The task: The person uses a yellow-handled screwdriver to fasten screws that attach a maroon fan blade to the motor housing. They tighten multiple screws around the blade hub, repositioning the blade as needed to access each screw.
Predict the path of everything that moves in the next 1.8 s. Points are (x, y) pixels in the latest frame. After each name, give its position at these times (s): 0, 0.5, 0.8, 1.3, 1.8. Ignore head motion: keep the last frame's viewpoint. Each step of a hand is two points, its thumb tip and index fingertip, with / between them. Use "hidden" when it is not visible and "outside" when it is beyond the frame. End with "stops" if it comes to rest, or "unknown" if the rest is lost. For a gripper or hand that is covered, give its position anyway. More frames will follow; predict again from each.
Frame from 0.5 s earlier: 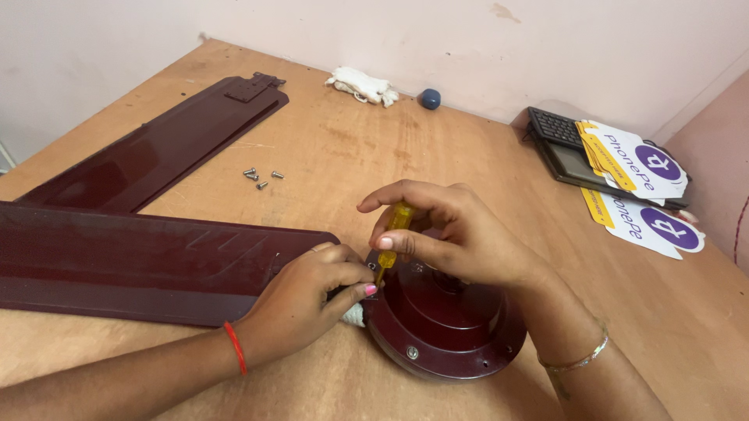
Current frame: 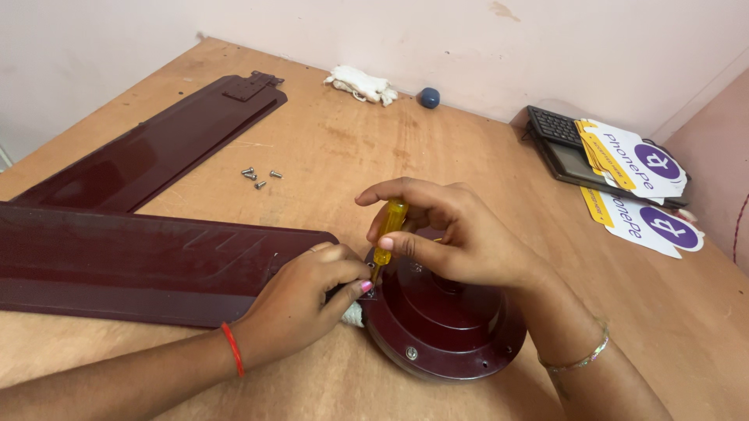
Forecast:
right hand: (384, 242)/(363, 201) (388, 254)/(349, 204) (383, 247)/(367, 225) (374, 245)/(358, 209) (381, 246)/(360, 201)

